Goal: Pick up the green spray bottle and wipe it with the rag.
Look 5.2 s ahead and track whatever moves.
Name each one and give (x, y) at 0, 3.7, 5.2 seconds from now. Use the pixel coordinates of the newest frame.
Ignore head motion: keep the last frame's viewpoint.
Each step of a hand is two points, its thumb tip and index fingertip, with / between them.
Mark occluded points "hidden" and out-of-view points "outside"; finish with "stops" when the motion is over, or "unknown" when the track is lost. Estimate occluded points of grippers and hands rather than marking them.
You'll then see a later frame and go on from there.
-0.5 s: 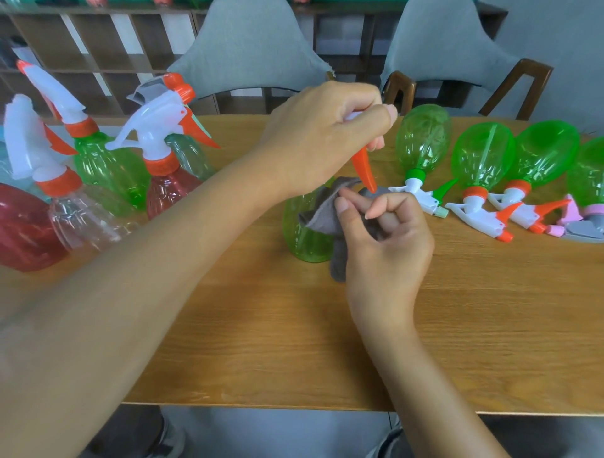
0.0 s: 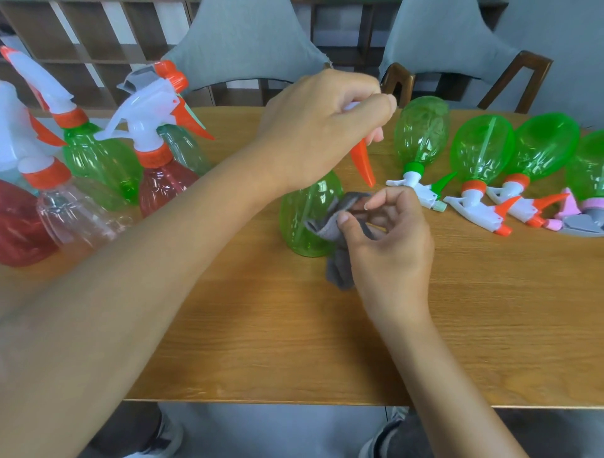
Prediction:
green spray bottle with orange trigger: (310, 203) (307, 194) (322, 191)
grey rag: (338, 236) (323, 228) (347, 243)
left hand: (385, 99)/(369, 141) (397, 129)/(354, 141) (352, 110)/(359, 120)
right hand: (342, 215)/(367, 209) (346, 201)/(351, 197) (374, 213)/(380, 198)

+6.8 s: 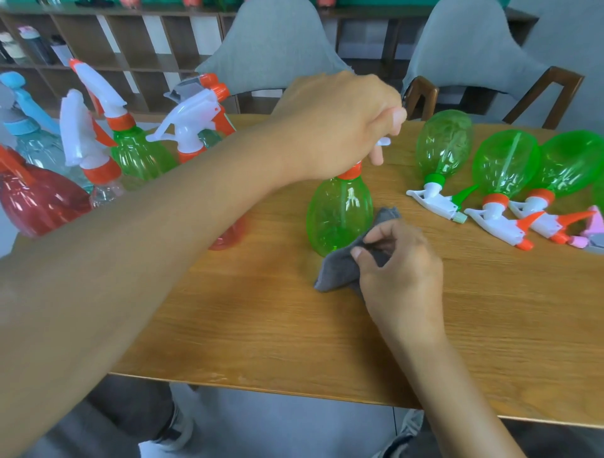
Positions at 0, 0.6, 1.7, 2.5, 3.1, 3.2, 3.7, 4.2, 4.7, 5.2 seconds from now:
green spray bottle with orange trigger: (341, 203) (339, 201) (340, 210) (343, 214) (339, 214) (339, 215) (335, 211) (335, 214) (340, 215) (332, 216)
grey rag: (345, 263) (367, 241) (350, 255) (362, 274) (371, 253) (366, 253) (352, 257) (356, 260) (362, 277) (357, 253)
left hand: (393, 104)/(388, 131) (385, 124)/(419, 138) (386, 118)/(417, 112) (376, 136)/(426, 126) (368, 150)/(433, 154) (369, 148)/(438, 137) (374, 148)/(421, 129) (369, 150)/(419, 121) (361, 155)/(419, 100) (382, 146)/(406, 122)
right hand: (356, 250)/(366, 241) (394, 205)/(412, 199) (374, 216)/(385, 208) (373, 256)/(385, 231) (393, 208)/(420, 191) (390, 205)/(416, 193) (370, 220)/(399, 221) (371, 222)/(398, 211) (373, 262)/(386, 246) (380, 209)/(395, 191)

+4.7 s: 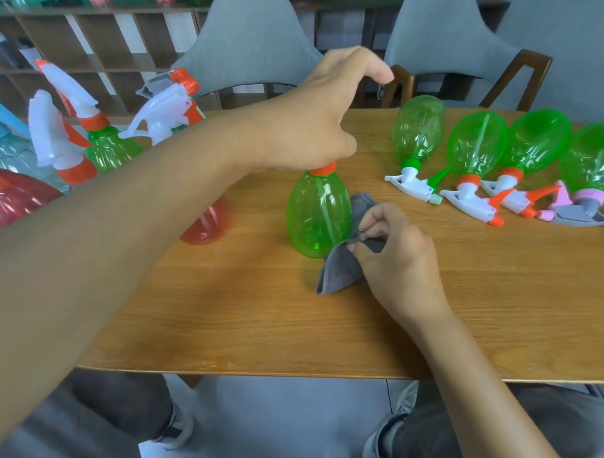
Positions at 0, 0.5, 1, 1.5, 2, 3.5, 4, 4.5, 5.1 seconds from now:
green spray bottle with orange trigger: (319, 203) (311, 204) (310, 201) (317, 206) (322, 205) (393, 175) (403, 182) (336, 159) (324, 173)
grey rag: (343, 261) (334, 237) (326, 238) (343, 259) (344, 263) hidden hidden (359, 269) (354, 274)
left hand: (333, 142)/(384, 86) (349, 131)/(373, 107) (348, 122)/(382, 100) (346, 126)/(379, 96) (354, 162)/(314, 85) (424, 215)/(395, 170) (431, 212)/(391, 157) (381, 170)/(339, 155) (356, 141)/(309, 164)
right hand: (353, 246)/(364, 229) (354, 193)/(366, 175) (350, 197)/(357, 177) (345, 231)/(363, 211) (349, 242)/(360, 225) unknown

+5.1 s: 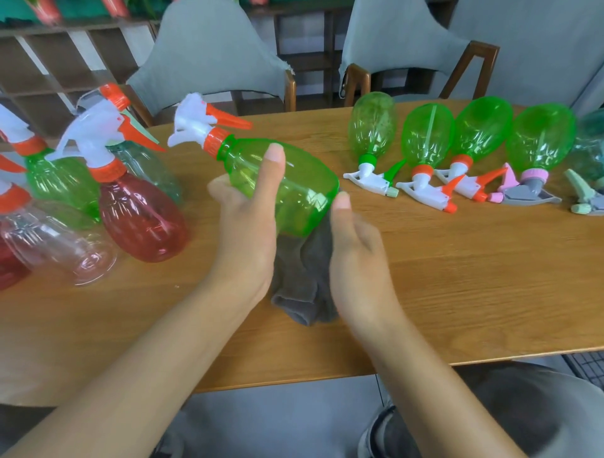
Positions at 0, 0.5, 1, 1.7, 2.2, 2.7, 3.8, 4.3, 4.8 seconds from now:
green spray bottle with orange trigger: (269, 178) (266, 178) (287, 208) (277, 222) (270, 229) (279, 221) (281, 227) (286, 229) (284, 230)
grey rag: (305, 276) (301, 280) (344, 249) (320, 261) (310, 263) (317, 265) (321, 265) (318, 265) (323, 262)
left hand: (286, 143)/(254, 169) (281, 152)/(250, 167) (305, 216)/(295, 188) (285, 215)/(285, 198) (261, 207)/(277, 197) (276, 215)/(279, 192) (305, 252)/(291, 197) (297, 239)/(290, 196) (307, 270)/(284, 207)
right hand: (335, 193)/(300, 224) (317, 237)/(312, 247) (370, 174)/(376, 165) (328, 195)/(327, 188) (314, 207)/(318, 201) (314, 207)/(320, 204) (330, 202)/(334, 205) (344, 202)/(342, 199) (348, 200)/(352, 198)

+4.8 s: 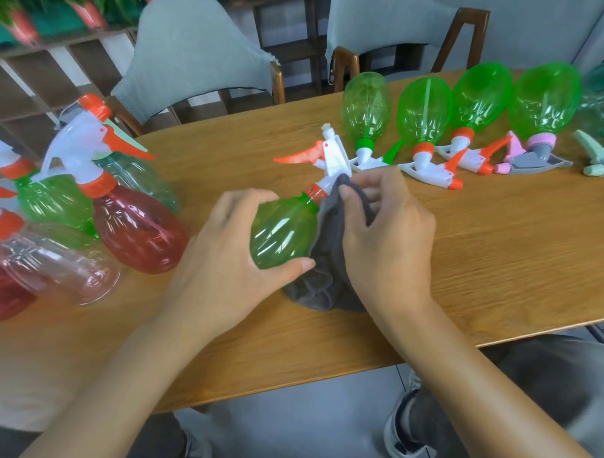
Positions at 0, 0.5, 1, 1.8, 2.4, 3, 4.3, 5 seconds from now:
green spray bottle with orange trigger: (286, 227) (285, 226) (283, 229) (264, 218) (267, 231) (282, 227) (296, 193) (303, 197)
grey rag: (329, 255) (330, 260) (324, 258) (345, 245) (329, 258) (339, 259) (343, 240) (346, 252)
left hand: (313, 266)/(283, 203) (308, 254)/(281, 193) (311, 273)/(278, 198) (294, 248)/(264, 193) (285, 264)/(276, 207) (305, 262)/(287, 197) (310, 208)/(274, 170) (316, 227)/(287, 180)
right hand: (348, 188)/(352, 185) (355, 186)/(353, 184) (337, 193)/(339, 191) (384, 172)/(381, 186) (343, 201)/(322, 192) (353, 191)/(324, 179) (371, 177)/(373, 171) (353, 190)/(371, 188)

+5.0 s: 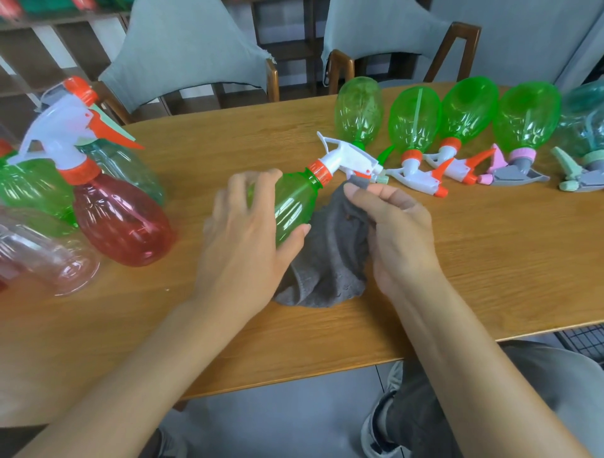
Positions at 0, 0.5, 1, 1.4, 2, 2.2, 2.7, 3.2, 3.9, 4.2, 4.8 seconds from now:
green spray bottle with orange trigger: (293, 196) (273, 191) (283, 209) (286, 214) (289, 211) (290, 208) (278, 202) (269, 194) (203, 157) (183, 145) (186, 159)
grey rag: (332, 253) (321, 259) (346, 249) (336, 261) (332, 260) (338, 258) (338, 255) (338, 249) (319, 260) (316, 262) (343, 249)
left hand: (304, 226)/(278, 179) (287, 215)/(253, 174) (283, 243)/(279, 188) (284, 244)/(285, 191) (292, 235)/(285, 187) (293, 232)/(283, 184) (283, 227)/(268, 179) (277, 218)/(255, 163) (215, 161)/(166, 148) (202, 152)/(140, 143) (294, 165)/(271, 135)
right hand: (342, 192)/(360, 191) (325, 210)/(344, 208) (409, 159)/(409, 167) (350, 185)/(360, 172) (350, 193)/(339, 190) (348, 190)/(365, 222) (356, 183)/(359, 219) (354, 182)/(329, 182) (335, 181)/(305, 182) (329, 184)/(297, 185) (386, 171)/(363, 176)

